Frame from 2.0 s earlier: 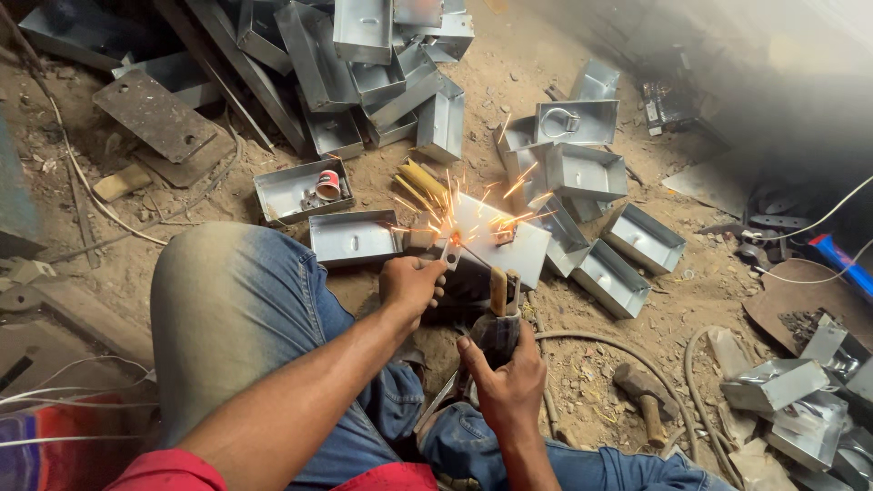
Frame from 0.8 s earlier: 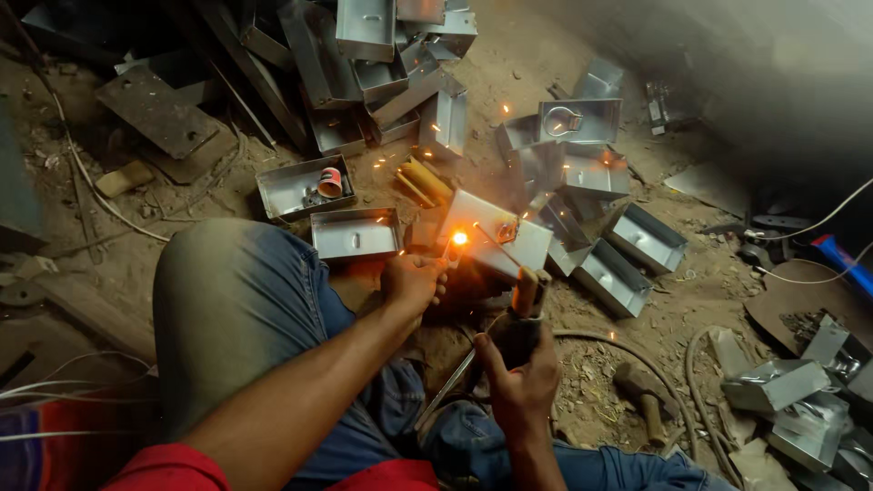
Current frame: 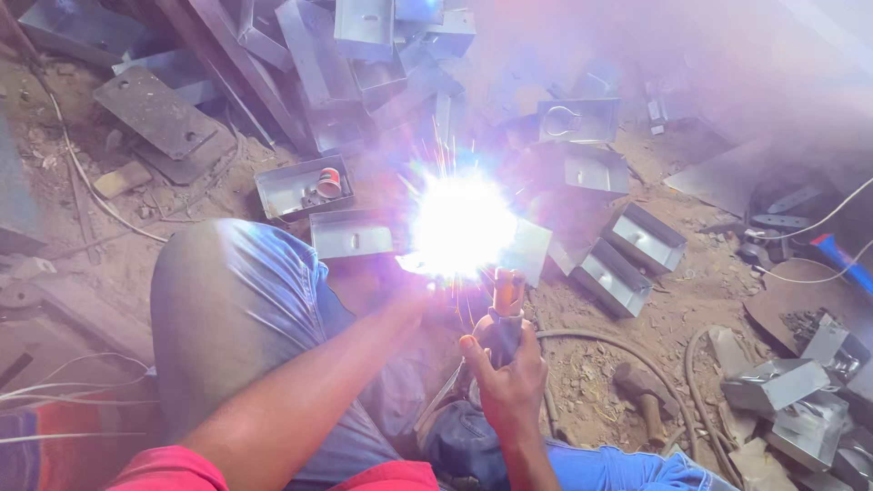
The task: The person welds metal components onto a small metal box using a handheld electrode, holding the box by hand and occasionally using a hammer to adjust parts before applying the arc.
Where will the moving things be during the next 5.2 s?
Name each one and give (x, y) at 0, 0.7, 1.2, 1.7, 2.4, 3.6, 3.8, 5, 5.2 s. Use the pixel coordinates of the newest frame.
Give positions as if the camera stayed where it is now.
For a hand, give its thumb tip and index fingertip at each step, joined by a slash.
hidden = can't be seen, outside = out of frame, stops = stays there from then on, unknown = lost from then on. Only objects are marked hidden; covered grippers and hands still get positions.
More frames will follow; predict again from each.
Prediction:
welding electrode holder: (505, 325) (504, 325) (508, 327) (502, 325) (511, 329) (509, 337) (507, 338) stops
left hand: (445, 262)/(443, 272) (445, 260)/(441, 269) (447, 260)/(442, 271) (438, 272)/(438, 273) (445, 266)/(443, 274) (445, 268)/(445, 277) (458, 291)/(457, 301) (458, 388)/(462, 388) (460, 391)/(464, 389)
right hand: (467, 338)/(491, 328) (466, 340)/(490, 333) (472, 337)/(495, 327) (465, 340)/(490, 324) (473, 340)/(502, 327) (472, 349)/(496, 342) (472, 351)/(496, 345) (466, 356)/(489, 353) (465, 356)/(493, 355)

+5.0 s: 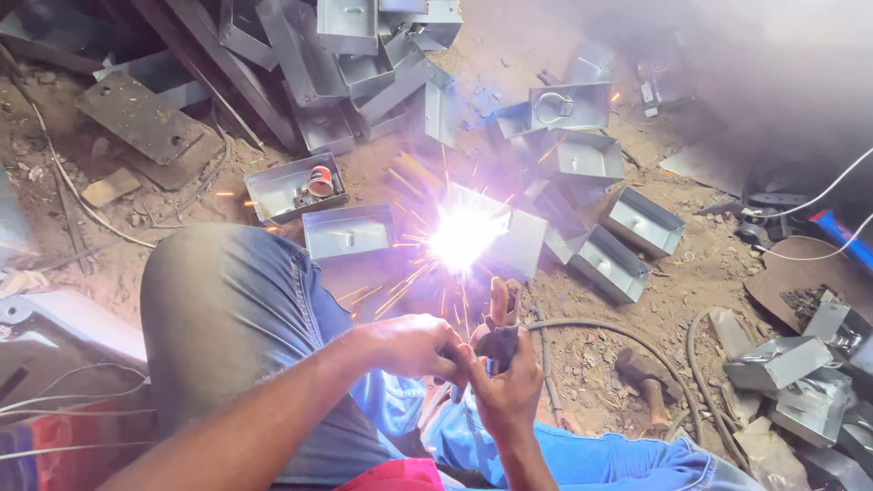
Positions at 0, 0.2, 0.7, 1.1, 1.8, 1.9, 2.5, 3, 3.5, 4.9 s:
welding electrode holder: (502, 331) (500, 332) (500, 331) (521, 337) (489, 333) (478, 331) (471, 333) (465, 329) (463, 327) (494, 336)
left hand: (455, 379)/(460, 378) (457, 381)/(461, 379) (457, 379)/(458, 383) (469, 379)/(460, 372) (474, 398)/(455, 382) (465, 406)/(445, 381) (457, 409)/(436, 388) (457, 407)/(430, 381) (454, 403)/(433, 377) (440, 395)/(445, 359)
right hand: (462, 347)/(484, 342) (461, 347)/(489, 344) (461, 346)/(487, 346) (479, 347)/(502, 342) (449, 353)/(482, 333) (442, 353)/(477, 325) (435, 351)/(464, 325) (434, 352)/(464, 318) (431, 348)/(459, 317) (453, 351)/(479, 329)

